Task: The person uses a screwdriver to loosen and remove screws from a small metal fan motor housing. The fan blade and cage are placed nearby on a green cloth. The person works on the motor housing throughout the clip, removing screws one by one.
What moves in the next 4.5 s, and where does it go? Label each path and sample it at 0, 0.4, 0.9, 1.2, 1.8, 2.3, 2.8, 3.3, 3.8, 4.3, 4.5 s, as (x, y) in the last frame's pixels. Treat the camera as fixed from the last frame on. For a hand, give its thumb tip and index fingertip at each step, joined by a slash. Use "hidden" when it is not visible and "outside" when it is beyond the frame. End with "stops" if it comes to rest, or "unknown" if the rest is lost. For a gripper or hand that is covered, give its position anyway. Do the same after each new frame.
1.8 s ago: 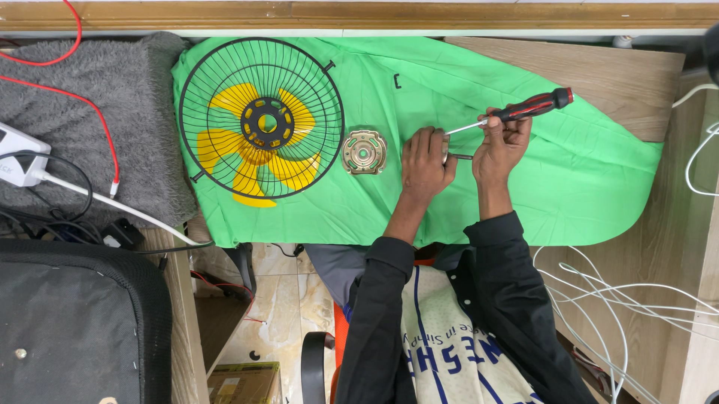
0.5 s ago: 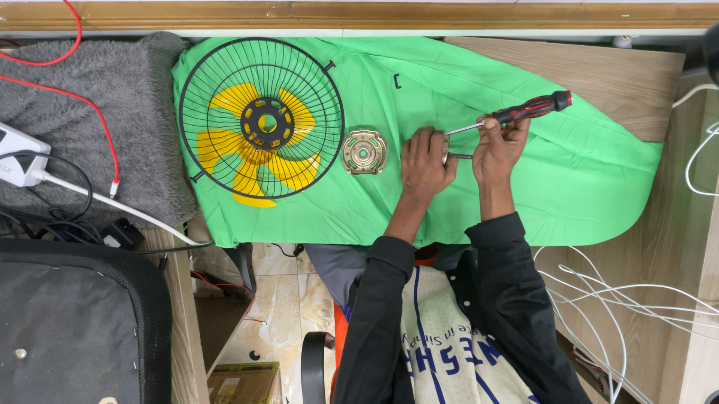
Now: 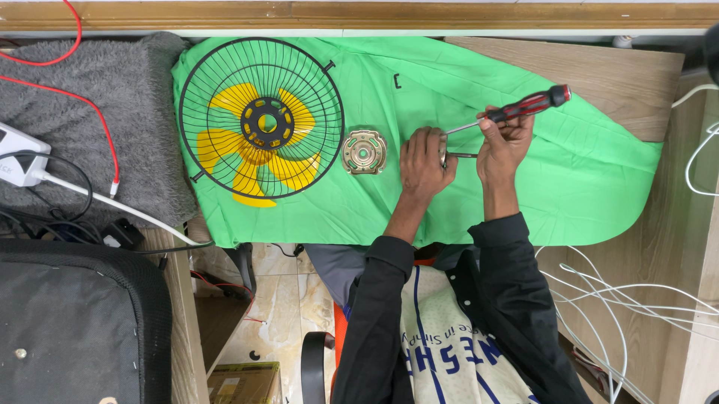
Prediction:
right hand: (483, 118)/(508, 102) (500, 120)/(512, 98) (498, 117)/(507, 98) (501, 118)/(513, 99) (489, 122)/(509, 100) (496, 118)/(508, 96) (494, 119)/(507, 95) (504, 121)/(504, 96) (501, 119)/(509, 97) (496, 114)/(506, 98) (505, 120)/(507, 98)

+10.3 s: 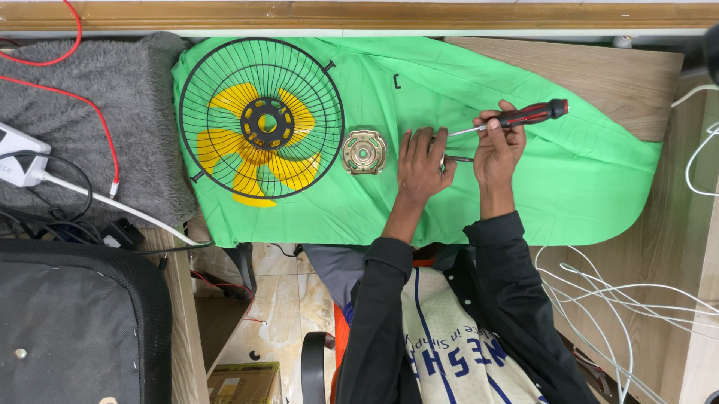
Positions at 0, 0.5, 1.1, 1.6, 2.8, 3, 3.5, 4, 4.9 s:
right hand: (493, 119)/(503, 101) (494, 122)/(508, 94) (497, 122)/(508, 96) (495, 122)/(507, 97) (489, 123)/(499, 113) (493, 127)/(500, 106) (488, 123)/(497, 109) (482, 119)/(504, 100) (514, 127)/(512, 104)

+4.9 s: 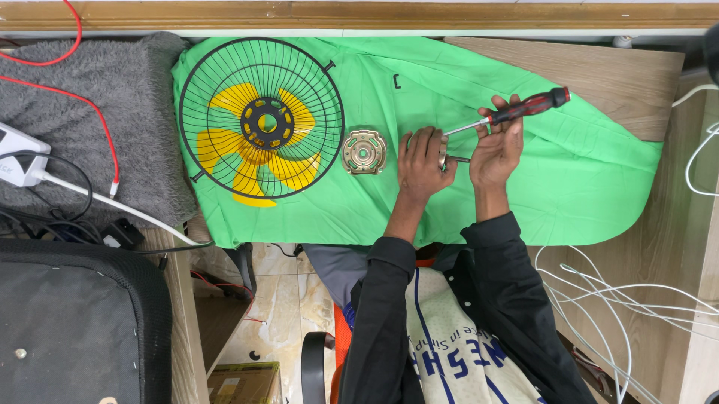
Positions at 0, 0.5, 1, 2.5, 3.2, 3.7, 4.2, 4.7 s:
right hand: (515, 127)/(513, 104) (494, 122)/(513, 108) (494, 121)/(509, 98) (494, 120)/(511, 106) (495, 118)/(513, 98) (493, 128)/(512, 99) (501, 126)/(512, 100) (495, 118)/(501, 104)

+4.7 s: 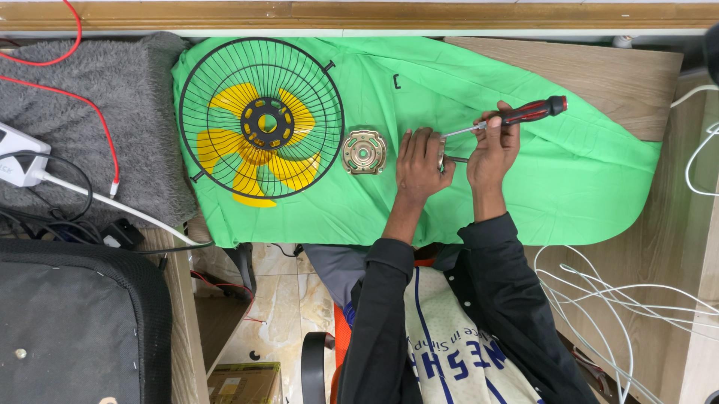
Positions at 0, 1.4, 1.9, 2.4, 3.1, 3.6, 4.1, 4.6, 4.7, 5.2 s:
right hand: (495, 119)/(500, 104) (483, 123)/(497, 105) (484, 122)/(502, 100) (488, 123)/(504, 105) (481, 121)/(495, 107) (474, 122)/(493, 106) (501, 125)/(503, 96) (502, 128)/(503, 103) (494, 126)/(502, 101) (501, 133)/(511, 99)

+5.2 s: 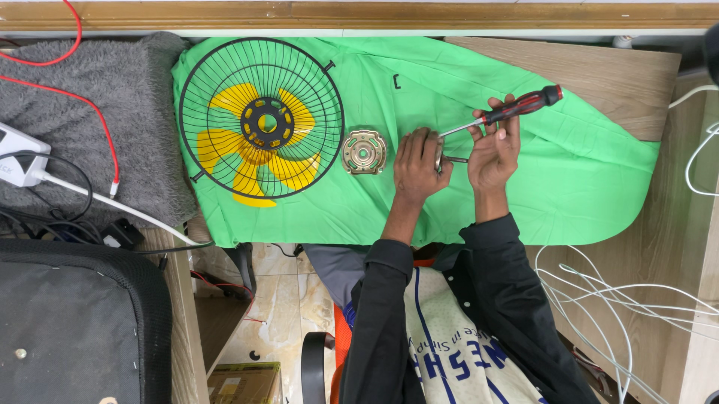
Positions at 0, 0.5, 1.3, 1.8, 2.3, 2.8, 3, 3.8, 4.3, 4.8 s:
right hand: (501, 133)/(510, 99) (498, 123)/(505, 102) (504, 125)/(503, 97) (496, 122)/(494, 104) (488, 118)/(489, 107) (488, 119)/(511, 97) (488, 121)/(508, 100) (480, 122)/(499, 102) (495, 122)/(501, 100) (482, 128)/(499, 102)

